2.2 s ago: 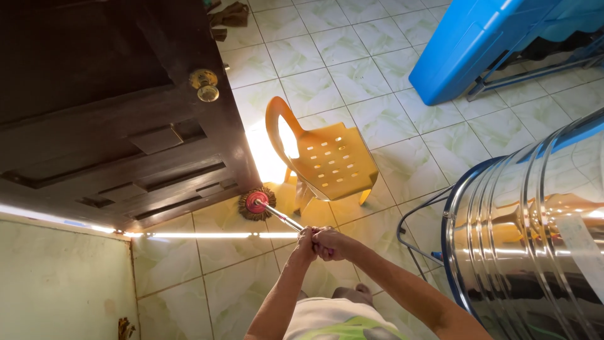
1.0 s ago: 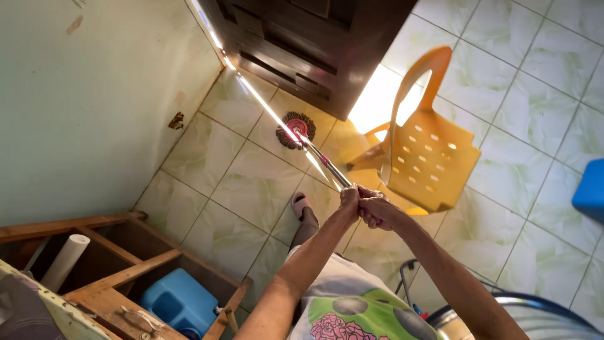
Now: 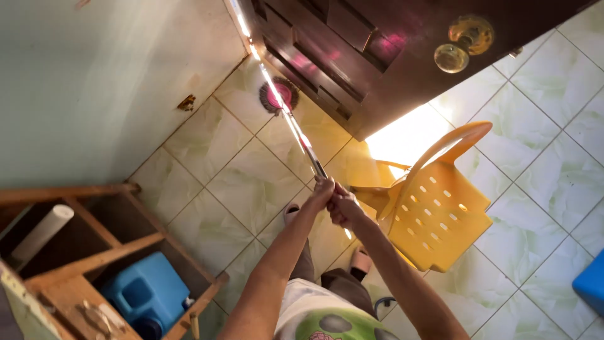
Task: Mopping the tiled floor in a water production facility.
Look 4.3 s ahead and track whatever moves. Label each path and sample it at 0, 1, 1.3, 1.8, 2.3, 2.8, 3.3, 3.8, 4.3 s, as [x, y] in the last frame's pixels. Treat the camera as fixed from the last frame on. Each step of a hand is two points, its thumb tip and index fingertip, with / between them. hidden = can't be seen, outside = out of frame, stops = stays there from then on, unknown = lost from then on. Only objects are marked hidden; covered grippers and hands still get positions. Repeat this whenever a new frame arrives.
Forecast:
pink spin mop with metal handle: [304, 141] [277, 151] [253, 101] [226, 105] [172, 177] [126, 208] [233, 122] [260, 146] [282, 213]
left hand: [330, 175]/[332, 181] [307, 174]/[308, 177] [285, 130]/[286, 136] [256, 138]/[253, 137] [206, 208]/[207, 208] [173, 211]/[171, 211] [265, 152]/[261, 150] [278, 176]/[273, 169] [296, 234]/[291, 221]
right hand: [330, 191]/[328, 184] [310, 190]/[302, 184] [280, 136]/[278, 142] [256, 169]/[260, 163] [195, 241]/[204, 209] [169, 235]/[165, 221] [254, 176]/[255, 163] [273, 194]/[278, 196] [291, 269]/[293, 262]

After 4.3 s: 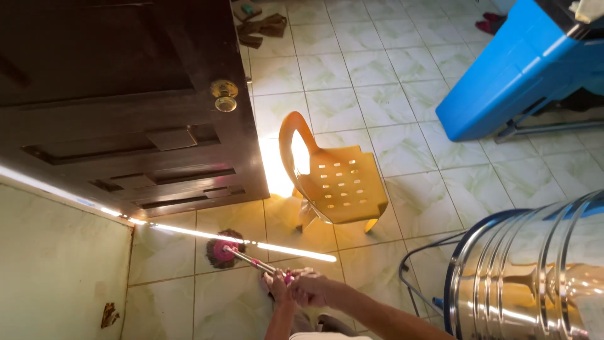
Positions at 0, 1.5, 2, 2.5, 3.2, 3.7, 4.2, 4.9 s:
pink spin mop with metal handle: [253, 262] [166, 268] [223, 315] [194, 326] [130, 266] [123, 296] [153, 322] [176, 253]
left hand: [279, 270]/[269, 268] [197, 281]/[198, 269] [254, 326]/[265, 330] [229, 335]/[233, 336] [148, 293]/[160, 292] [152, 339]/[151, 335] unknown
right hand: [290, 288]/[287, 282] [196, 286]/[198, 290] [264, 339]/[266, 339] outside [151, 296]/[149, 310] outside outside [174, 282]/[175, 287]

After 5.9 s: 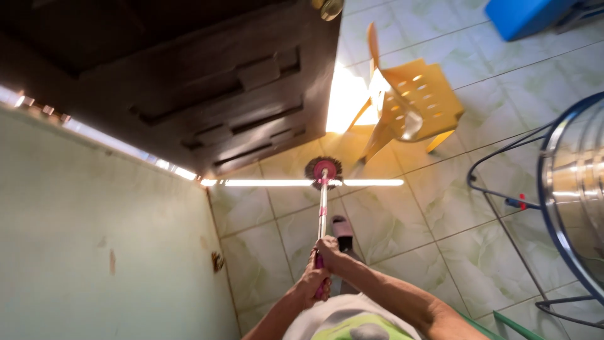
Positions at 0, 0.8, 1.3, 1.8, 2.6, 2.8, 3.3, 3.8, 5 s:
pink spin mop with metal handle: [323, 211] [323, 172] [337, 199] [368, 183] [394, 133] [387, 120] [414, 111] [446, 169] [337, 179]
left hand: [331, 274]/[320, 250] [324, 212]/[319, 206] [338, 229]/[338, 232] [370, 204]/[379, 211] [398, 153]/[407, 153] [391, 136]/[399, 137] [405, 127]/[414, 130] [428, 179]/[438, 180] [386, 182]/[369, 166]
right hand: [319, 240]/[319, 240] [315, 196]/[314, 198] [330, 221]/[333, 235] [368, 202]/[368, 215] [419, 165]/[416, 158] [410, 125]/[399, 120] [430, 129]/[416, 135] [530, 198]/[499, 182] [391, 179]/[377, 173]

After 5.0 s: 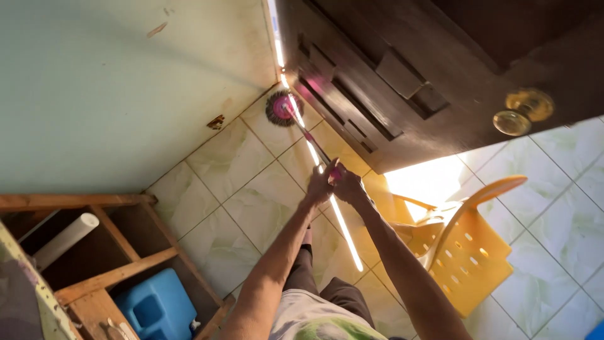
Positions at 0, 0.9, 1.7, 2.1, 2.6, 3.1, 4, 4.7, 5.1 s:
pink spin mop with metal handle: [309, 137] [318, 179] [282, 109] [235, 158] [180, 210] [288, 109] [199, 198] [202, 182] [304, 147]
left hand: [330, 183]/[336, 159] [347, 201]/[348, 204] [312, 137]/[303, 133] [261, 186]/[255, 181] [218, 213]/[215, 214] [325, 132]/[320, 131] [236, 206]/[233, 207] [245, 188]/[238, 186] [320, 176]/[315, 176]
right hand: [333, 183]/[333, 170] [351, 218]/[352, 213] [304, 153]/[304, 146] [256, 222]/[257, 212] [221, 241]/[215, 218] [332, 150]/[329, 137] [242, 234]/[239, 225] [252, 206]/[248, 194] [312, 200]/[316, 190]

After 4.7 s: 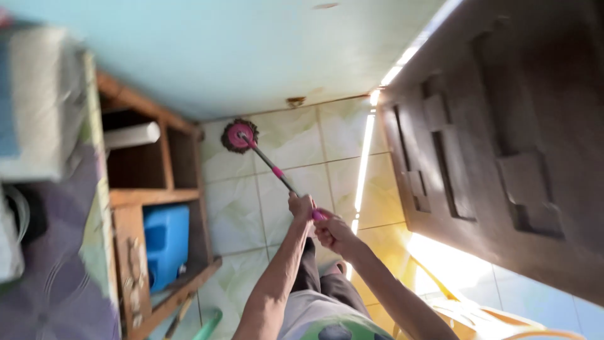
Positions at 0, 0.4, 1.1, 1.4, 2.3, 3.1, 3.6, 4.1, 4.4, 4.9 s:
pink spin mop with metal handle: [277, 172] [383, 195] [386, 244] [378, 255] [367, 316] [392, 224] [408, 163] [380, 200] [382, 212] [405, 156]
left hand: [308, 198]/[301, 192] [375, 225]/[371, 222] [370, 255]/[370, 252] [362, 264]/[367, 257] [364, 328]/outside [393, 249]/[393, 258] [407, 196]/[400, 196] [377, 227]/[376, 230] [388, 243]/[390, 251] [413, 196]/[407, 194]
right hand: [315, 224]/[313, 209] [372, 252]/[379, 244] [363, 280]/[365, 289] [356, 292]/[363, 295] outside [404, 274]/[407, 260] [416, 211]/[418, 202] [386, 249]/[382, 241] [387, 262]/[388, 249] [415, 213]/[422, 204]

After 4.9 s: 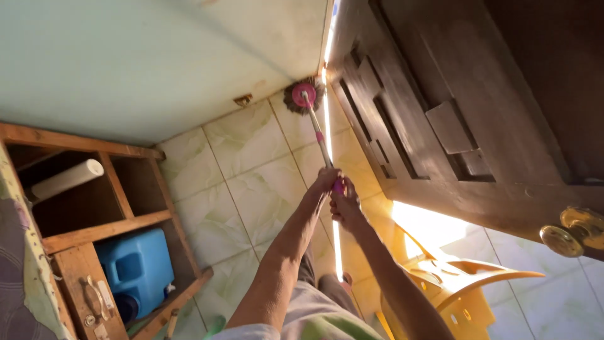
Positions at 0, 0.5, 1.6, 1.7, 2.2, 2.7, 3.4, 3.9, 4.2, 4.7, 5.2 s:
pink spin mop with metal handle: [319, 137] [287, 142] [305, 139] [286, 151] [150, 216] [184, 235] [211, 284] [147, 230] [147, 234] [277, 275] [365, 304]
left hand: [342, 174]/[336, 174] [298, 174]/[295, 179] [317, 175]/[310, 169] [295, 184]/[291, 183] [178, 238]/[182, 237] [216, 250]/[217, 246] [249, 288]/[259, 293] [180, 250]/[184, 262] [186, 249]/[188, 259] [306, 320]/[305, 327] [361, 337]/outside
right hand: [333, 191]/[342, 181] [281, 210]/[292, 178] [298, 207]/[308, 187] [270, 219]/[280, 205] [153, 284]/[170, 255] [204, 304]/[215, 270] [249, 326]/[239, 300] [176, 278]/[179, 252] [181, 267]/[182, 254] outside/[300, 334] outside

